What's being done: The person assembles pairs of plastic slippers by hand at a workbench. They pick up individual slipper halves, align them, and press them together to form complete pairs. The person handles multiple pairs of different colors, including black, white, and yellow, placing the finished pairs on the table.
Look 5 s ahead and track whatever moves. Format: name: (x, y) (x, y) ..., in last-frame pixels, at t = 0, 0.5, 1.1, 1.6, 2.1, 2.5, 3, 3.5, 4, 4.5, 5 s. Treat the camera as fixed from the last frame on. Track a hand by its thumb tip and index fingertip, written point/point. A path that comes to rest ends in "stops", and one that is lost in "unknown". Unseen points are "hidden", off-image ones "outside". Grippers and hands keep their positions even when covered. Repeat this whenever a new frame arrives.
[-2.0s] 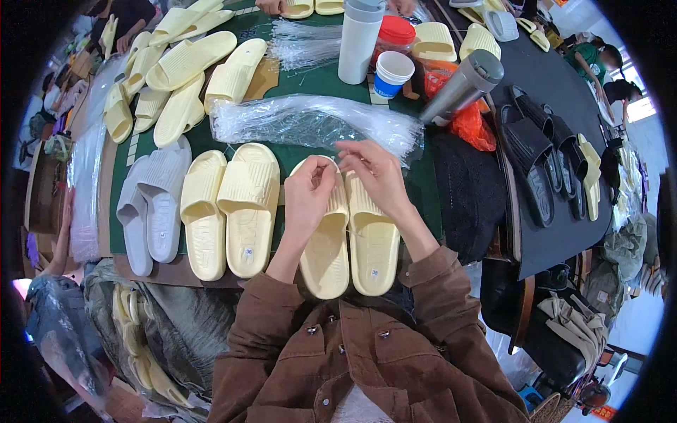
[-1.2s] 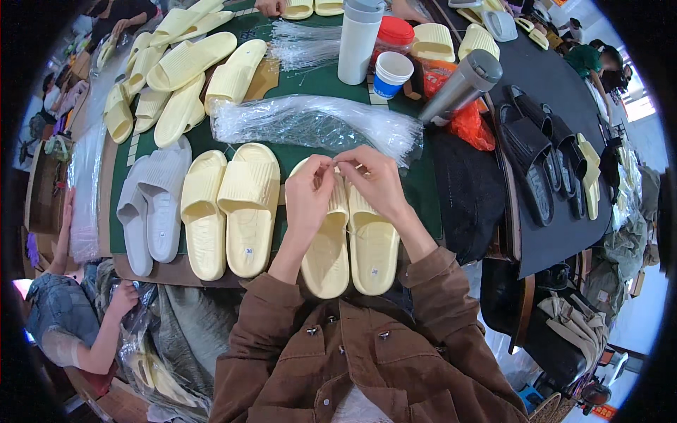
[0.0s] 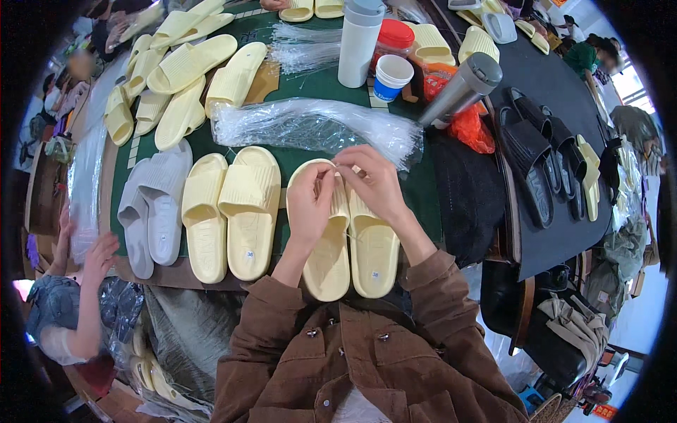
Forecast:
pair of pale yellow slippers: (349, 233) (350, 233) (349, 230) (350, 229) (357, 229) (346, 227) (245, 222) (167, 210) stops
pair of black slippers: (534, 155) (534, 155) (534, 155) (528, 153) (522, 141) (525, 173) (529, 188) (478, 231) (339, 223) (329, 216) (319, 232)
left hand: (330, 172)/(332, 169) (328, 172)/(330, 170) (317, 169)/(320, 168) (322, 174)/(327, 173) (332, 203)/(338, 191) (359, 256)/(357, 226) (253, 237)/(246, 217) (178, 216)/(168, 199) (274, 245)/(259, 217) (285, 221)/(276, 190) (291, 225)/(279, 198)
right hand: (342, 170)/(336, 160) (338, 170)/(328, 154) (476, 176)/(455, 181) (544, 168)/(552, 159) (533, 144)/(535, 129) (542, 179)/(541, 158) (543, 194)/(543, 183) (492, 243)/(492, 227) (355, 234)/(352, 204) (414, 187)/(406, 167) (399, 224)/(392, 205)

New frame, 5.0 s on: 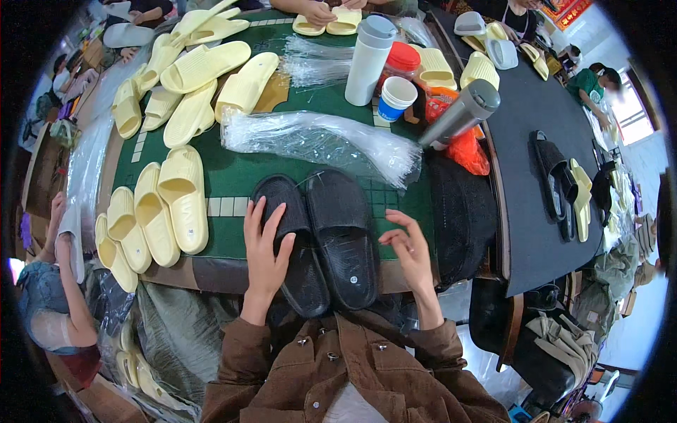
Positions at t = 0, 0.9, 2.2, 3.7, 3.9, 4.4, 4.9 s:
thin clear plastic tie: (374, 237) hidden (348, 219) (356, 228) (338, 249) (335, 258) (331, 266)
left hand: (291, 233)/(281, 206) (302, 231)/(292, 206) (302, 234)/(292, 209) (300, 254)/(298, 229) (318, 265)/(323, 239) (255, 241)/(272, 230) (320, 301)/(340, 301)
right hand: (394, 238)/(388, 219) (445, 216)/(444, 216) (380, 224)/(374, 219) (385, 222)/(379, 219) (369, 244)/(363, 242) (350, 306)/(343, 311) (346, 266)/(338, 266)

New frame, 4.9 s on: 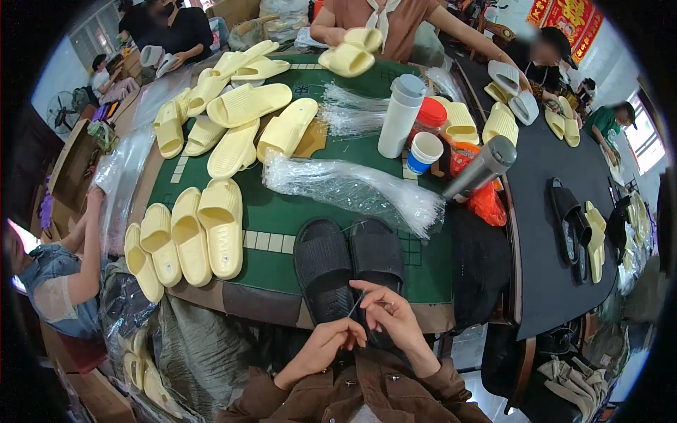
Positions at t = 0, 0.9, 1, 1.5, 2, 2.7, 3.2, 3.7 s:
thin clear plastic tie: (357, 305) (376, 335) (379, 338) hidden hidden (366, 219) (362, 220) hidden
left hand: (343, 335)/(361, 337) (336, 321)/(347, 310) (335, 322)/(342, 305) (348, 316)/(329, 283) (367, 292)/(338, 280) (361, 286)/(344, 282) (360, 283)/(341, 287) (362, 287)/(343, 292)
right hand: (370, 306)/(363, 305) (381, 299)/(375, 295) (390, 295)/(385, 292) (374, 303)/(372, 290) (361, 281)/(365, 283) (361, 276)/(360, 243) (357, 279)/(360, 284) (356, 284)/(361, 290)

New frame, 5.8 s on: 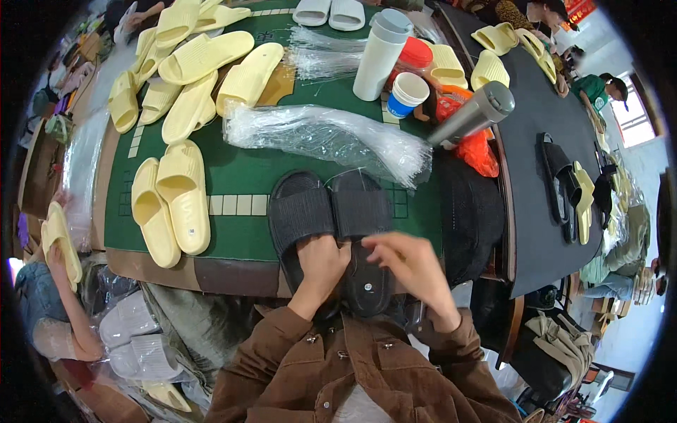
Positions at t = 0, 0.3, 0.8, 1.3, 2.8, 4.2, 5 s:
thin clear plastic tie: (344, 172) (333, 180) (324, 182) (329, 174) (341, 169) (337, 170) (337, 175)
left hand: (346, 239)/(332, 239) (347, 238)/(332, 237) (347, 238)/(331, 235) (344, 243)/(330, 239) (340, 175)/(336, 169) (335, 176)/(334, 176) (333, 180)/(332, 176)
right hand: (375, 245)/(369, 237) (337, 182)/(345, 175) (333, 183)/(332, 182) (341, 169)/(332, 164) (349, 173)/(345, 169) (346, 175)/(341, 163) (342, 177)/(344, 171)

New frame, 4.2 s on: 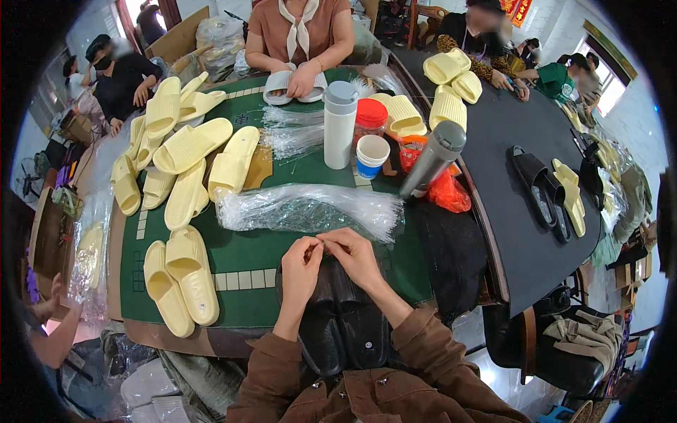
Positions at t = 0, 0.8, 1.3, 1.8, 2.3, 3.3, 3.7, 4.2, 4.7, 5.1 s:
pair of black slippers: (540, 188) (540, 188) (540, 188) (540, 188) (537, 189) (529, 186) (526, 203) (522, 201) (500, 137) (500, 137)
right hand: (328, 243)/(322, 233) (325, 245)/(326, 240) (330, 236)/(329, 234) (534, 233)/(529, 230) (545, 199)/(555, 200) (527, 178)/(536, 184) (524, 196)/(534, 203) (524, 193)/(532, 204) (533, 142)/(532, 137) (567, 211)/(576, 213)

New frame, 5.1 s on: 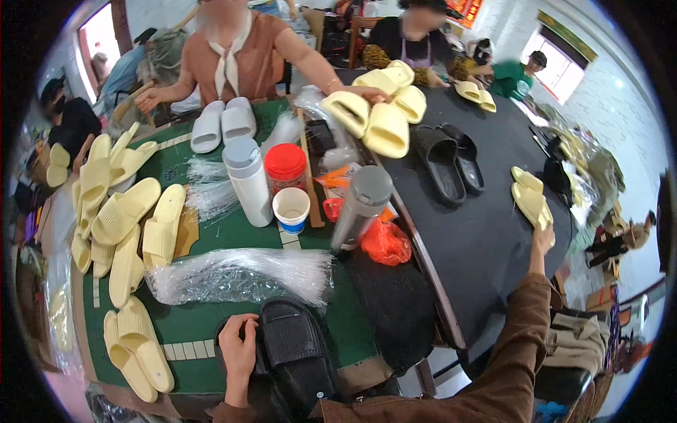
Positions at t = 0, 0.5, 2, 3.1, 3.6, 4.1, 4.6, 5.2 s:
pair of pale yellow slippers: (137, 349) (137, 349) (137, 349) (137, 349) (137, 349) (137, 349) (137, 349) (103, 346)
pair of black slippers: (286, 360) (286, 360) (286, 360) (286, 360) (286, 360) (291, 361) (277, 353) (168, 347)
pair of pale yellow slippers: (532, 201) (540, 203) (507, 248) (508, 228) (494, 248) (493, 245) (490, 248) (494, 273)
left hand: (249, 320)/(253, 319) (250, 325)/(253, 322) (264, 314)/(266, 310) (266, 311)/(267, 306) (261, 314)/(262, 308) (292, 399)/(278, 381) (294, 369)/(277, 352) (170, 362)/(159, 350)
right hand: (537, 220)/(548, 219) (533, 215)/(541, 215) (515, 262)/(516, 250) (518, 229)/(526, 208) (501, 248)/(512, 224) (506, 243)/(520, 231) (504, 249)/(515, 246) (501, 273)/(508, 268)

